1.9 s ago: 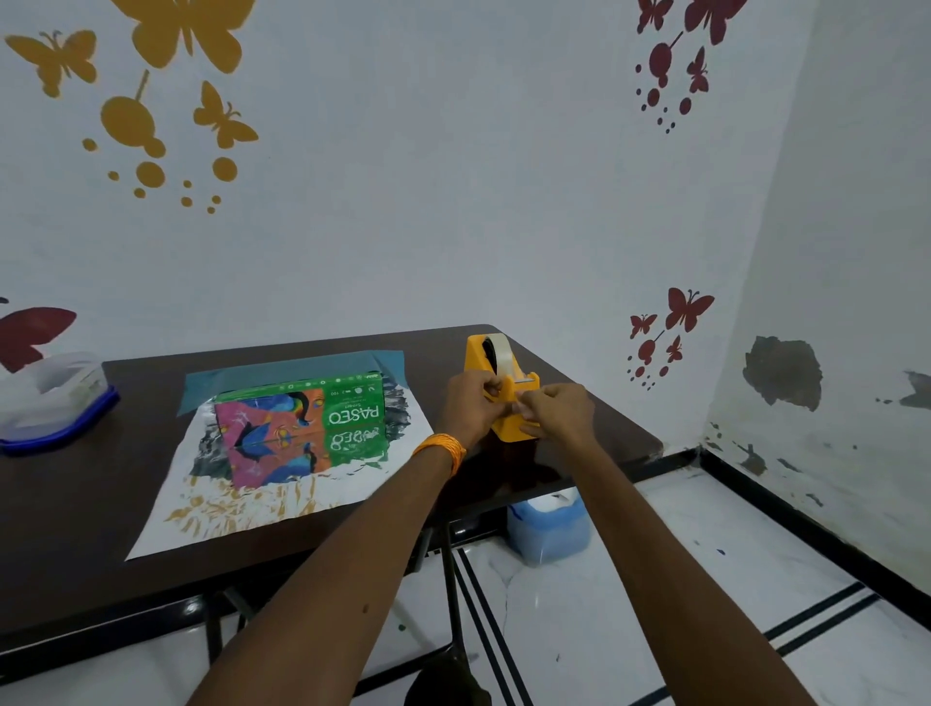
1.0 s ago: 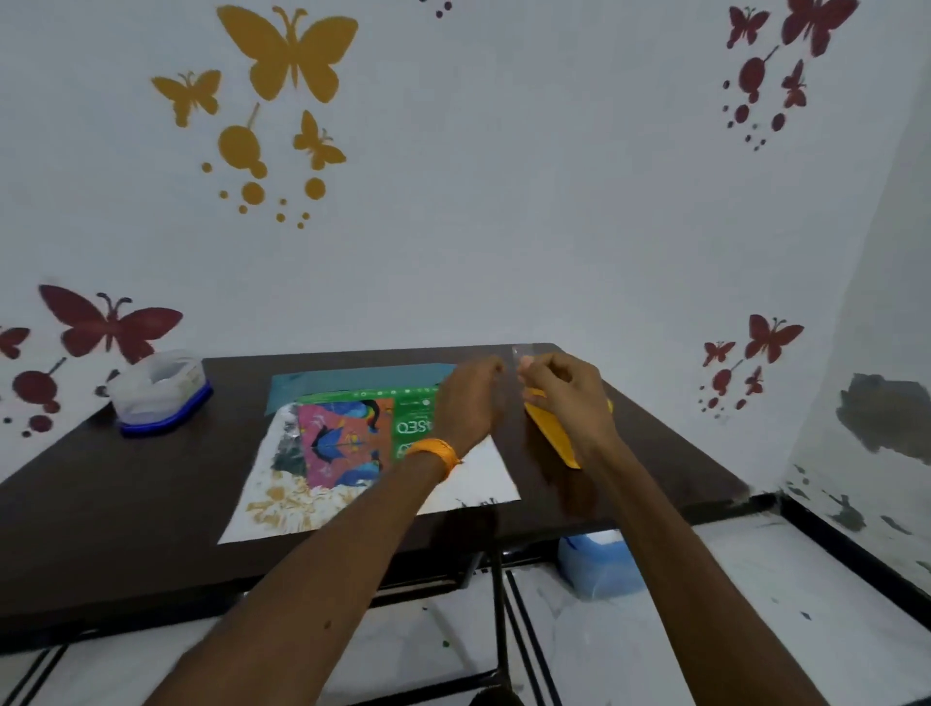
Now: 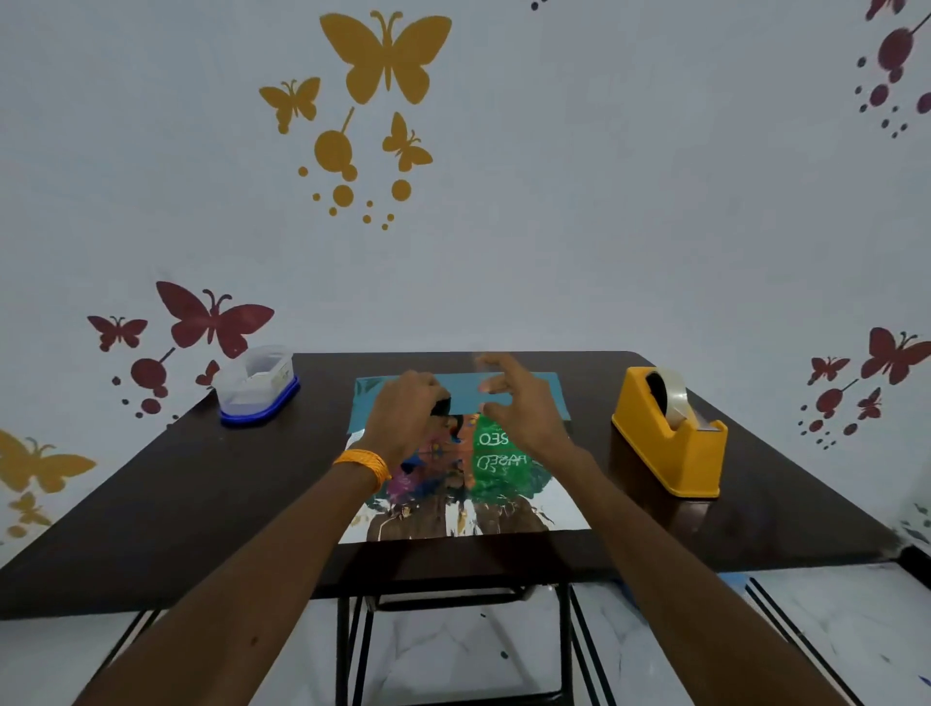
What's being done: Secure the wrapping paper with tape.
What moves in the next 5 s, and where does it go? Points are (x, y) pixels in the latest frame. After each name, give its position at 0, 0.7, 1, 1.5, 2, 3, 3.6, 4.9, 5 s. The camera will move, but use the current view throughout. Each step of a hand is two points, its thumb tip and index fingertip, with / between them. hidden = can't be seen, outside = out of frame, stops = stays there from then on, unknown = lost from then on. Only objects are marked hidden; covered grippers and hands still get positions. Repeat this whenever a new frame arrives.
piece of clear tape: (482, 360) (464, 363) (462, 363) (457, 399) (453, 406) (454, 398) (479, 346) stops
left hand: (442, 415)/(444, 393) (453, 413)/(436, 399) (446, 407)/(448, 393) (444, 411)/(447, 394) (447, 410)/(452, 392) (450, 410)/(453, 396) (451, 410)/(454, 394) (403, 417)/(382, 378) (401, 418)/(386, 385)
right hand: (485, 407)/(480, 364) (481, 416)/(466, 368) (477, 422)/(462, 363) (459, 483)/(461, 398) (459, 491)/(455, 406) (462, 477)/(458, 396) (484, 407)/(481, 347) stops

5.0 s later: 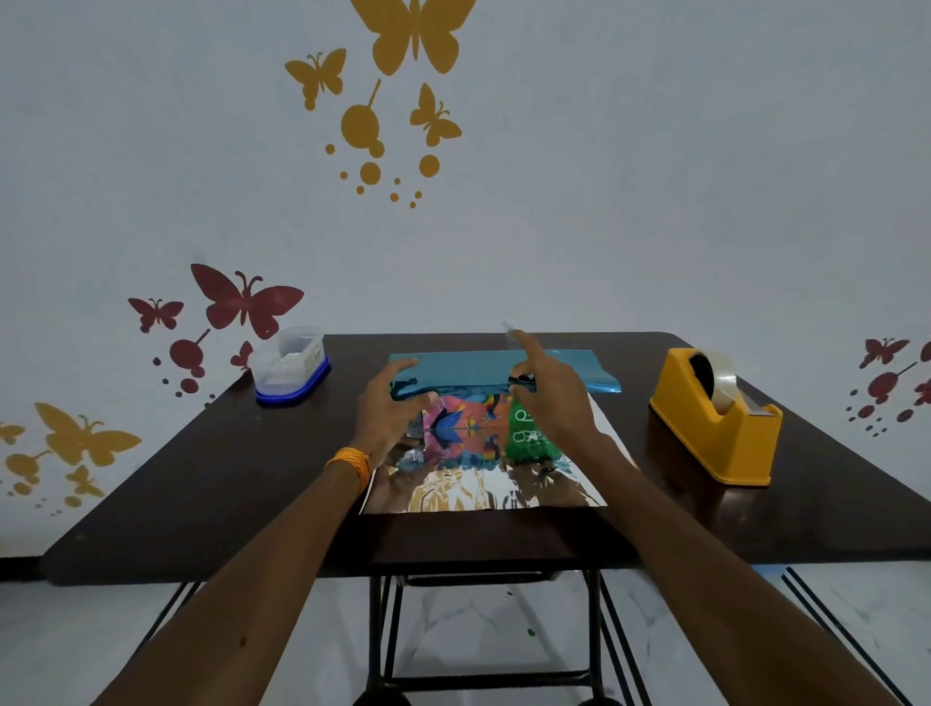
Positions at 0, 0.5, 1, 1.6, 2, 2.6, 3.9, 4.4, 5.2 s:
piece of clear tape: (509, 328) (506, 331) (511, 332) (508, 332) (507, 332) (489, 399) (488, 398) (493, 399) hidden
left hand: (434, 399)/(418, 366) (430, 400)/(420, 374) (380, 376)/(376, 352) (472, 389)/(481, 370) (473, 389)/(480, 371) (476, 390)/(481, 376) (476, 394)/(480, 380) (473, 394)/(480, 379) (483, 398)/(485, 364)
right hand: (514, 388)/(511, 328) (511, 390)/(509, 332) (512, 393)/(513, 332) (509, 395)/(512, 331) (506, 397)/(511, 333) (502, 396)/(496, 405) (496, 399)/(491, 413) (493, 408)/(503, 428) (483, 453)/(492, 448)

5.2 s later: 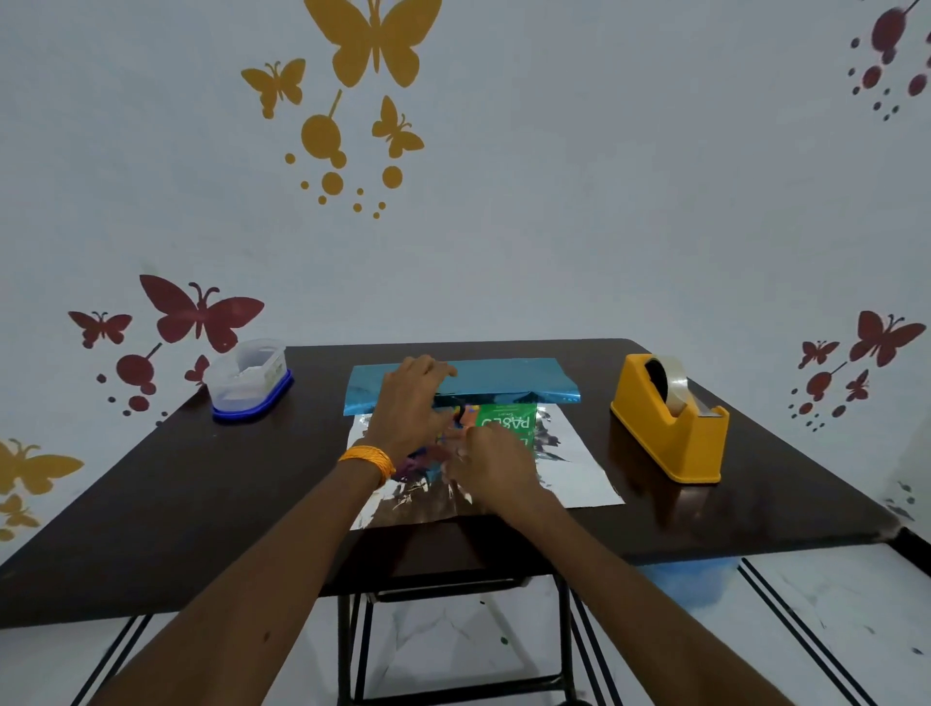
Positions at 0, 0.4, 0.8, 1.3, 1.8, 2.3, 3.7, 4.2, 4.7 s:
piece of clear tape: hidden hidden hidden hidden hidden (685, 399) (553, 419) (504, 397) (510, 400)
left hand: (450, 408)/(451, 375) (448, 407)/(452, 372) (467, 414)/(482, 374) (667, 442)/(656, 414) (702, 443)/(676, 413) (698, 443)/(670, 411) (515, 380)/(529, 363) (497, 386)/(500, 381) (506, 400)/(504, 400)
right hand: (450, 463)/(459, 458) (448, 466)/(465, 456) (488, 445)/(479, 440) (710, 368)/(714, 369) (689, 396)/(702, 410) (676, 392)/(690, 402) (559, 421)/(566, 434) (517, 400)/(510, 403) (511, 405)/(524, 396)

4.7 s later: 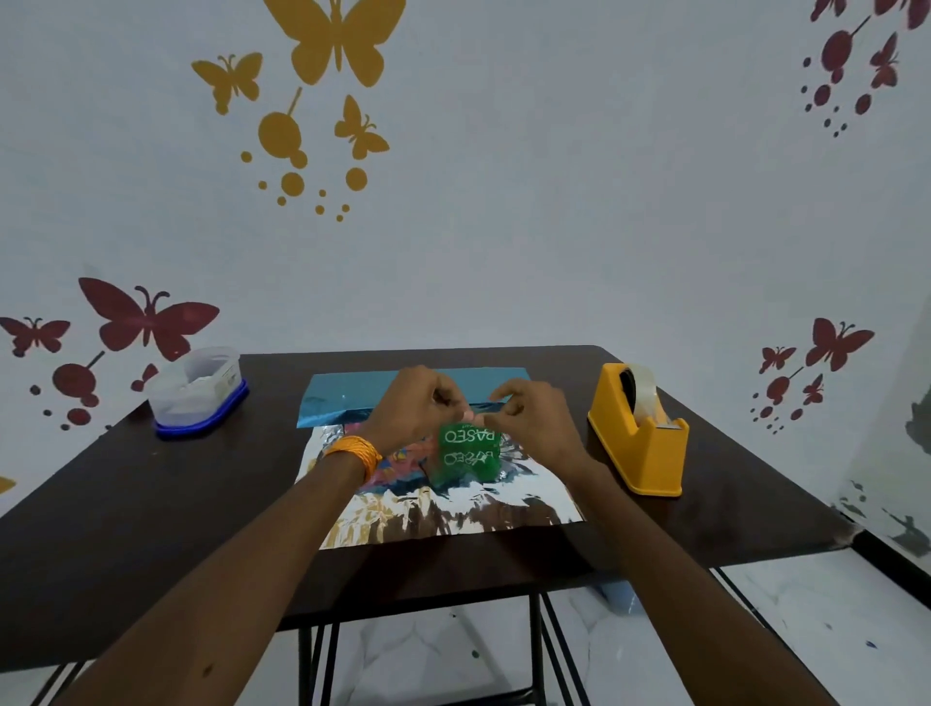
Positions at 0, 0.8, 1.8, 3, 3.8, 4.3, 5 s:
piece of clear tape: hidden hidden hidden hidden hidden (667, 427) (550, 414)
left hand: (469, 413)/(468, 412) (451, 415)/(449, 386) (449, 418)/(447, 393) (553, 387)/(540, 368) (665, 459)/(634, 430) (665, 459)/(642, 440) (557, 395)/(566, 404)
right hand: (475, 417)/(489, 408) (471, 422)/(480, 423) (475, 413)/(517, 431) (655, 371)/(660, 385) (661, 384)/(665, 398) (670, 431)/(672, 451) (561, 425)/(561, 436)

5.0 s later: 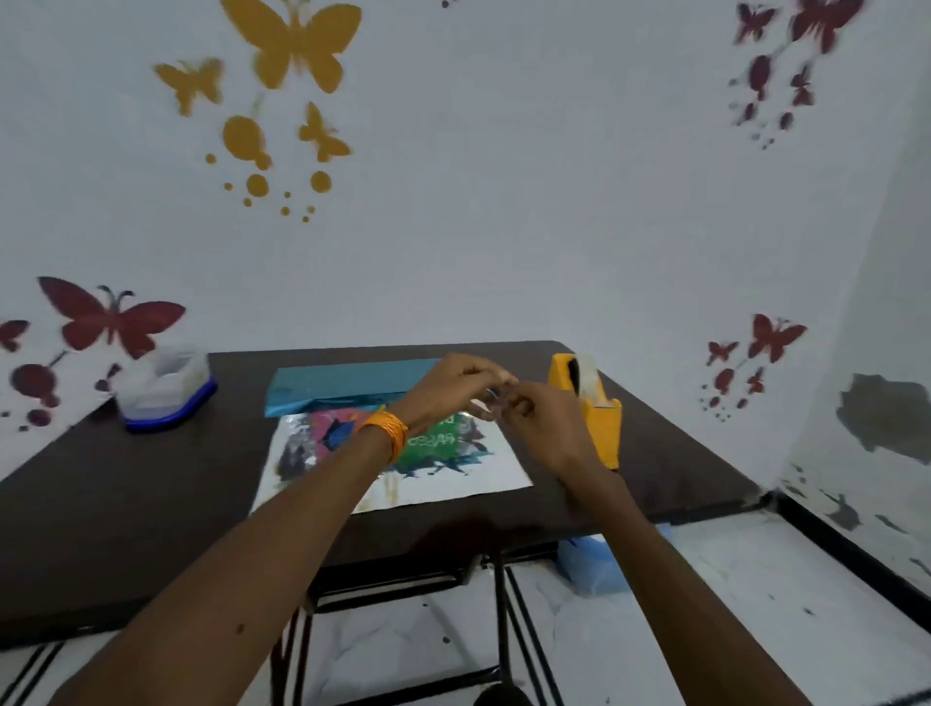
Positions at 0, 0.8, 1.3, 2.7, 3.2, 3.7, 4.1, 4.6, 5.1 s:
piece of clear tape: (498, 396) (363, 389) (352, 390) (347, 430) (353, 428) (332, 418) (334, 412) (331, 412) hidden
left hand: (502, 378)/(511, 387) (362, 387)/(360, 386) (313, 366)/(314, 349) (351, 404)/(350, 370) (343, 408)/(343, 384) (319, 410)/(324, 392) stops
right hand: (508, 406)/(508, 416) (363, 392)/(375, 402) (358, 386)/(363, 400) (348, 460)/(354, 465) (358, 458)/(363, 461) (345, 424)/(346, 431) (344, 417)/(342, 422) (347, 408)/(353, 424) (372, 406)/(393, 430)

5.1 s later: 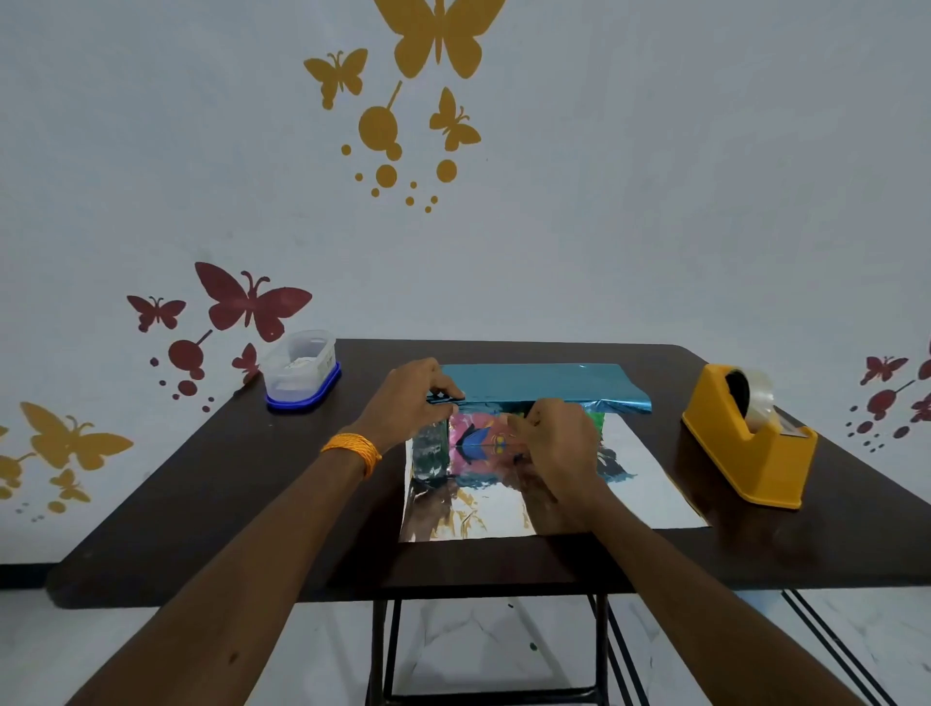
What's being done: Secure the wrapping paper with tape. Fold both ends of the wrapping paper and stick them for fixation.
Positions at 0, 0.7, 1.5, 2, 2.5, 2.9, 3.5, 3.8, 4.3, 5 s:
blue and silver foil wrapping paper: (541, 432) (538, 433) (528, 414) (522, 424) (509, 450) (497, 454) (517, 442) (531, 466) (539, 468) (517, 419)
colourful Paseo tissue pack: (516, 429) (516, 429) (532, 456) hidden hidden hidden hidden hidden hidden hidden
left hand: (455, 407)/(460, 393) (464, 404)/(461, 394) (506, 368)/(472, 398) (485, 354)/(489, 370) (442, 398)/(441, 381) (428, 400)/(435, 391) (458, 367)/(458, 372) (463, 418)/(469, 415) (529, 500)/(489, 424) (495, 437)/(481, 403)
right hand: (509, 409)/(530, 436) (523, 410)/(535, 441) (510, 358)/(537, 375) (526, 423)/(515, 382) (533, 382)/(526, 371) (525, 395)/(517, 383) (580, 380)/(584, 379) (613, 416)/(592, 416) (563, 492)/(558, 423) (529, 437)/(530, 403)

